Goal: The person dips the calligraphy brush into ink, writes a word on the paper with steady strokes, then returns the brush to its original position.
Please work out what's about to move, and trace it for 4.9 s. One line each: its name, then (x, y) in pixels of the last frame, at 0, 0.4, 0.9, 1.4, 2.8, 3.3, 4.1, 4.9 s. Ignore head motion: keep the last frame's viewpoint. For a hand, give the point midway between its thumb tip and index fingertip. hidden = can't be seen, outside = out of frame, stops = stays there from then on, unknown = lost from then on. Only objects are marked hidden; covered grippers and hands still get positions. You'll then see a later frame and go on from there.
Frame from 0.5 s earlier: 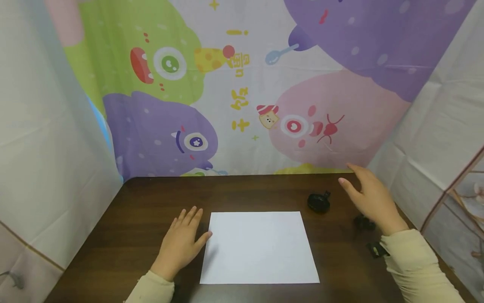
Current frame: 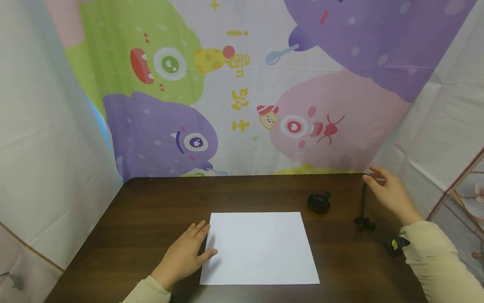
dark calligraphy brush: (363, 206) (363, 206) (363, 206) (363, 206) (363, 206) (364, 205) (368, 191) (363, 169)
left hand: (212, 233) (217, 243) (218, 253) unknown
right hand: (358, 169) (355, 179) (357, 189) (358, 197) (355, 202) (357, 201) (360, 185) (354, 166)

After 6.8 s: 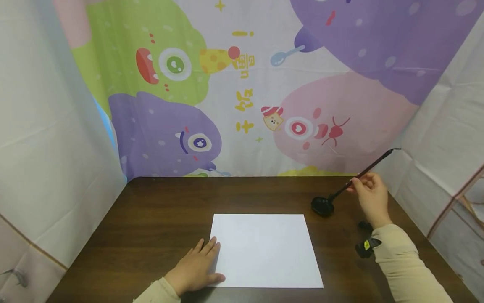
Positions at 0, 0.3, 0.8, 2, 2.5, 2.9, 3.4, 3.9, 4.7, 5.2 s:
dark calligraphy brush: (358, 177) (359, 181) (359, 183) (348, 166) (324, 168) (306, 171) (281, 178) (252, 186) (235, 194) (234, 198)
right hand: (348, 177) (346, 181) (348, 183) (336, 168) (313, 169) (298, 173) (274, 180) (248, 187) (231, 193) (229, 198)

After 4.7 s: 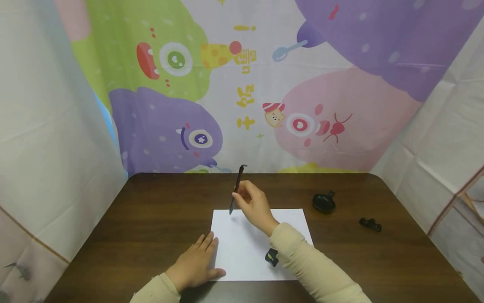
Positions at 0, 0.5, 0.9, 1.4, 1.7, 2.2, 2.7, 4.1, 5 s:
dark calligraphy brush: (236, 191) (235, 194) (233, 197) (231, 200) (231, 202) (231, 204) (231, 207) (230, 215) (237, 203)
right hand: (232, 190) (230, 194) (229, 197) (229, 199) (228, 201) (227, 204) (228, 206) (228, 215) (233, 203)

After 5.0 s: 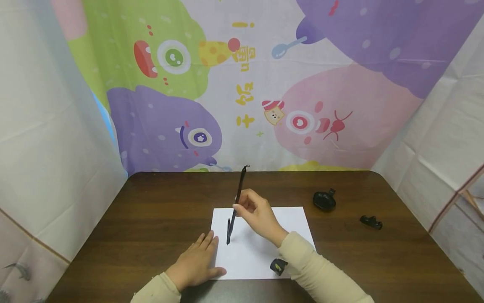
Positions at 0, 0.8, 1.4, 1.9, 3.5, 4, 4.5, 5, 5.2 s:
dark calligraphy brush: (237, 202) (241, 192) (238, 197) (238, 199) (242, 208) (243, 212) (245, 211) (246, 207) (247, 206)
right hand: (233, 202) (237, 193) (234, 197) (234, 199) (238, 209) (239, 213) (242, 212) (243, 208) (243, 207)

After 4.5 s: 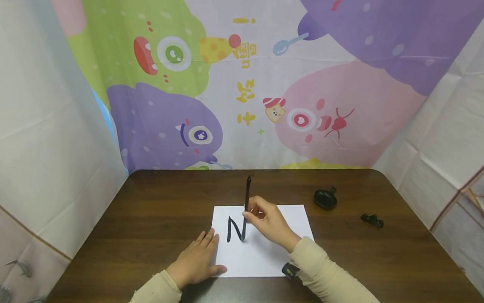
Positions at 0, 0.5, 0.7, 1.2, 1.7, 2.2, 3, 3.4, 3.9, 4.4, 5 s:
dark calligraphy brush: (246, 210) (247, 205) (248, 204) (246, 202) (245, 200) (244, 196) (244, 191) (243, 189) (248, 184) (254, 186) (257, 191)
right hand: (243, 210) (244, 207) (244, 205) (242, 202) (240, 200) (240, 197) (240, 190) (240, 188) (243, 184) (249, 186) (251, 191)

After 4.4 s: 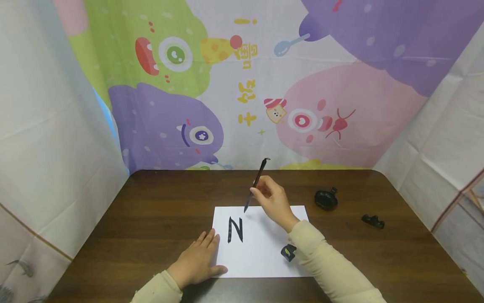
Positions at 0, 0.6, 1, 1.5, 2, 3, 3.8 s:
dark calligraphy brush: (255, 186) (258, 191) (254, 192) (252, 194) (252, 197) (254, 205) (256, 210)
right hand: (250, 186) (252, 191) (249, 191) (248, 194) (247, 197) (249, 205) (252, 211)

